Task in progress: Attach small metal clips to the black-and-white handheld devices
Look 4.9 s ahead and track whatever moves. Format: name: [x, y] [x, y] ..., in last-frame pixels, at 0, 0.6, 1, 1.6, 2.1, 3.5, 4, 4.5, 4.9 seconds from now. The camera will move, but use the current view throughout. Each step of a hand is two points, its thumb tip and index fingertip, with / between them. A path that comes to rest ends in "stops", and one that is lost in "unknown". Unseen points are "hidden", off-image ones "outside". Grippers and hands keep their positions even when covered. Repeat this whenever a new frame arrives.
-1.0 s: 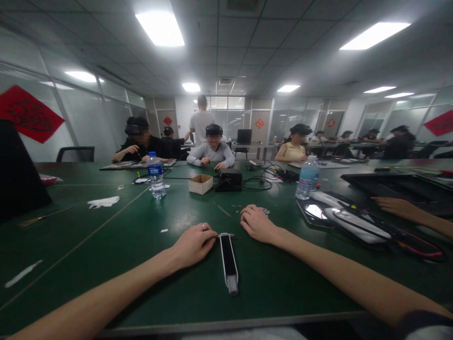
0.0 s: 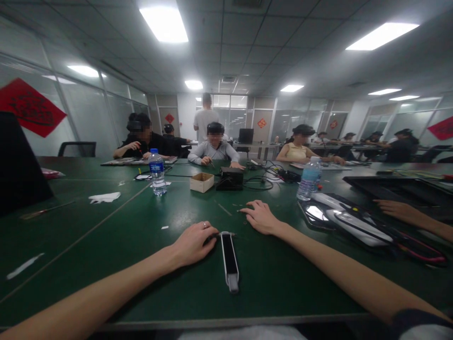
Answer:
left hand: [214, 239]/[219, 236] [214, 239]/[219, 236] [214, 239]/[219, 237] [215, 238]/[220, 229] [226, 250]/[224, 248] [211, 239]/[214, 236] [214, 239]/[216, 236] stops
right hand: [247, 215]/[241, 211] [246, 215]/[246, 217] [245, 218]/[243, 219] [240, 221]/[240, 221] [230, 245]/[229, 247] [237, 234]/[236, 235] [236, 236]/[234, 236] [244, 220]/[241, 220] [253, 217]/[249, 217]

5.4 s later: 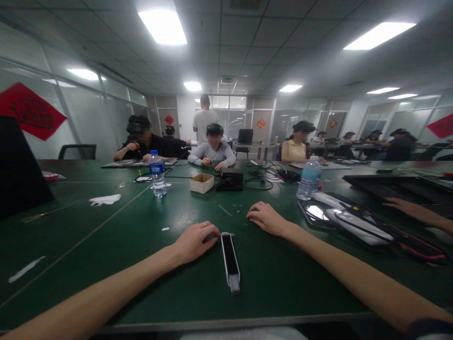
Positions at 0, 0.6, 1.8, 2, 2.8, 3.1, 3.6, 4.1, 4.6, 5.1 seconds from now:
left hand: [214, 239]/[219, 238] [215, 239]/[219, 237] [222, 244]/[226, 241] [220, 243]/[224, 240] [214, 239]/[214, 237] stops
right hand: [251, 219]/[247, 219] [249, 217]/[248, 219] [229, 241]/[227, 243] [230, 238]/[229, 238] [239, 236]/[239, 237] [239, 236]/[239, 236] [239, 236]/[239, 236] [248, 212]/[248, 216] [250, 220]/[248, 219] [250, 219]/[250, 221]

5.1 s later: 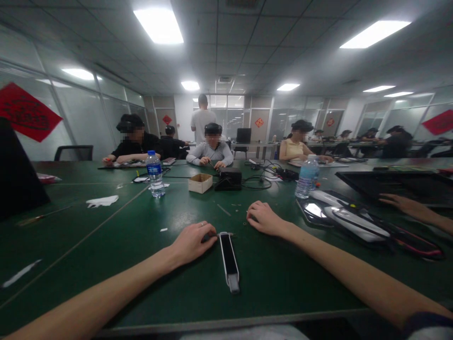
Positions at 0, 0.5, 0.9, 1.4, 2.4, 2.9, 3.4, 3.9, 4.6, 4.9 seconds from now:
left hand: [215, 238]/[215, 237] [215, 237]/[216, 232] [224, 243]/[225, 238] [222, 241]/[224, 243] [215, 237]/[217, 236] [216, 238]/[217, 235] [217, 239]/[219, 235] [217, 238]/[219, 234] [214, 239]/[217, 235] [213, 240]/[217, 235]
right hand: [249, 219]/[248, 221] [248, 220]/[249, 222] [231, 237]/[231, 238] [228, 242]/[229, 242] [238, 237]/[236, 235] [237, 237]/[236, 235] [237, 237]/[235, 236] [237, 237]/[235, 236] [253, 216]/[253, 217] [254, 217]/[254, 218]

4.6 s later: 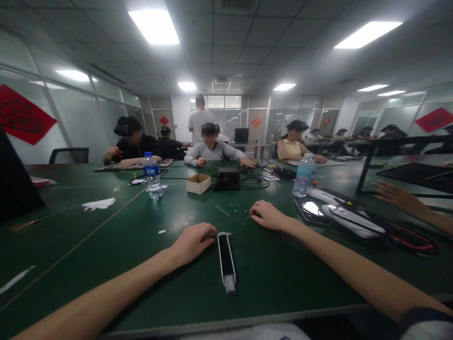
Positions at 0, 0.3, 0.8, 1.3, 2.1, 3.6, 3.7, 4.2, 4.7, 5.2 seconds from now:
right hand: [252, 217]/[252, 217] [253, 217]/[253, 218] [254, 220]/[255, 221] [254, 215]/[255, 215] [236, 233]/[235, 233] [234, 240]/[233, 236] [235, 240]/[233, 235] [235, 240]/[233, 235] [234, 240]/[232, 236] [257, 216]/[253, 216]

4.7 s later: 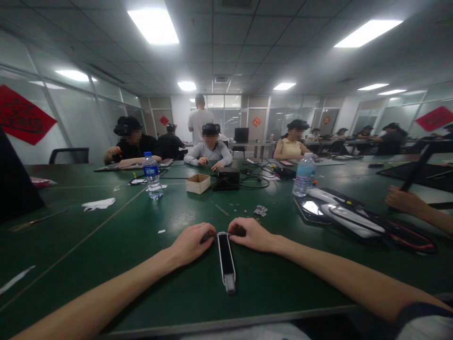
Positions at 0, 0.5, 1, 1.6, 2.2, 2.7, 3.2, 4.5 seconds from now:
right hand: [231, 239]/[229, 235] [254, 215]/[250, 216] [262, 223]/[257, 224] [249, 216]/[247, 217] [249, 218]/[247, 219] [239, 225]/[236, 224] [223, 243]/[223, 239] [233, 237]/[232, 237]

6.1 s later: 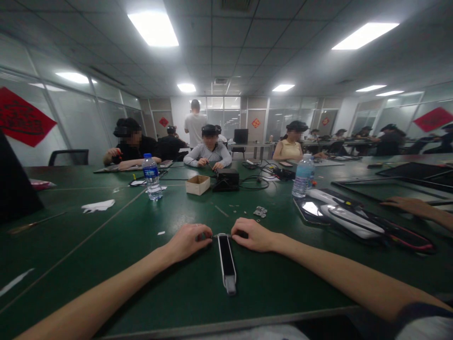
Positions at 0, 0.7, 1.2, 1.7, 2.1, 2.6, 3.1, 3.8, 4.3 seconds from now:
right hand: [233, 238]/[232, 239] [234, 238]/[233, 239] [234, 238]/[233, 239] [234, 238]/[233, 239] [234, 238]/[233, 239] [234, 238]/[233, 240] [234, 238]/[232, 239] [233, 238]/[231, 240] [238, 222]/[238, 219]

